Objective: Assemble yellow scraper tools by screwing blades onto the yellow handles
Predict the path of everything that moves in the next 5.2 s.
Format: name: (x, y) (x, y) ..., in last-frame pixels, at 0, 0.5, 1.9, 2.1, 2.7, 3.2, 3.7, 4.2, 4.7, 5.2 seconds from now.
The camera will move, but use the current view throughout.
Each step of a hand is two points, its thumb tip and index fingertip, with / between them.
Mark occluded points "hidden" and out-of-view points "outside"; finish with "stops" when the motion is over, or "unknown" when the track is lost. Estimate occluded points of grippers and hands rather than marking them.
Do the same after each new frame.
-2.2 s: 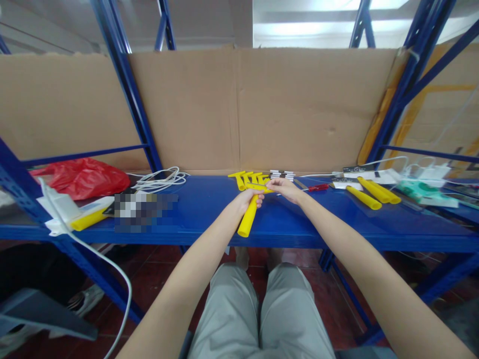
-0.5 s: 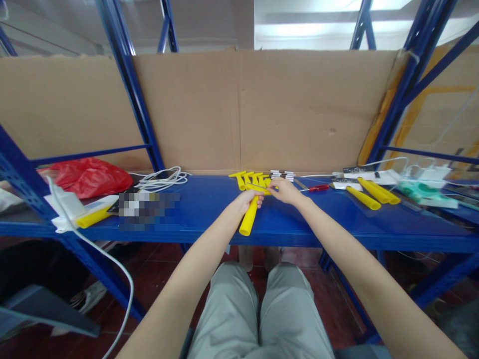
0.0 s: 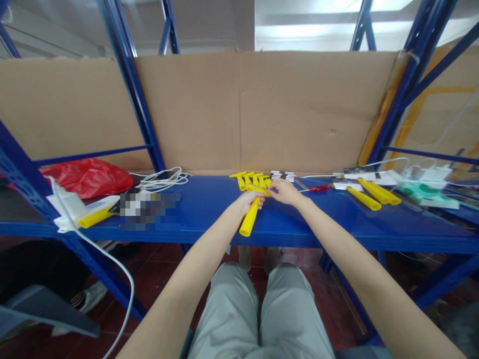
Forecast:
right hand: (269, 189)/(268, 194) (269, 189)/(268, 194) (265, 185)/(267, 187) (265, 186)/(267, 187) (264, 187)/(262, 182) (301, 184)/(302, 179) (312, 189)/(311, 185) (313, 190)/(306, 188) (316, 194)/(308, 193) (314, 188)/(308, 188)

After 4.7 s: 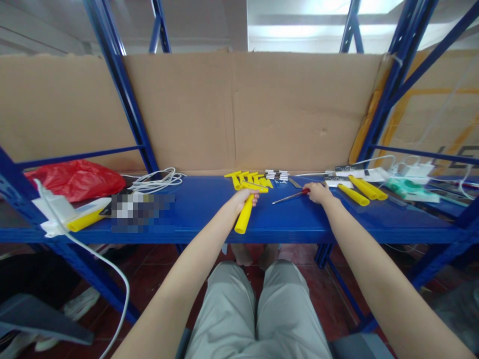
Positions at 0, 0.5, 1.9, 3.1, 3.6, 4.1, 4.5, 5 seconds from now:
yellow scraper handle with head: (246, 208) (246, 209) (246, 210) (243, 211) (237, 210) (237, 210) (237, 210) (231, 209)
red-handled screwdriver: (302, 192) (300, 186) (298, 187) (290, 191) (287, 191) (286, 188) (286, 189) (282, 194)
left hand: (259, 193)/(260, 189) (258, 193)/(261, 191) (261, 195)/(261, 194) (251, 196)/(252, 196) (244, 197)/(245, 197) (244, 197)/(245, 197) (245, 196)/(247, 197) (240, 195)/(239, 196)
right hand: (309, 192)/(301, 191) (306, 186)/(301, 186) (304, 188)/(298, 187) (297, 192)/(290, 189) (292, 191)/(289, 188) (290, 189)/(288, 187) (291, 189)/(289, 188) (285, 195)/(284, 191)

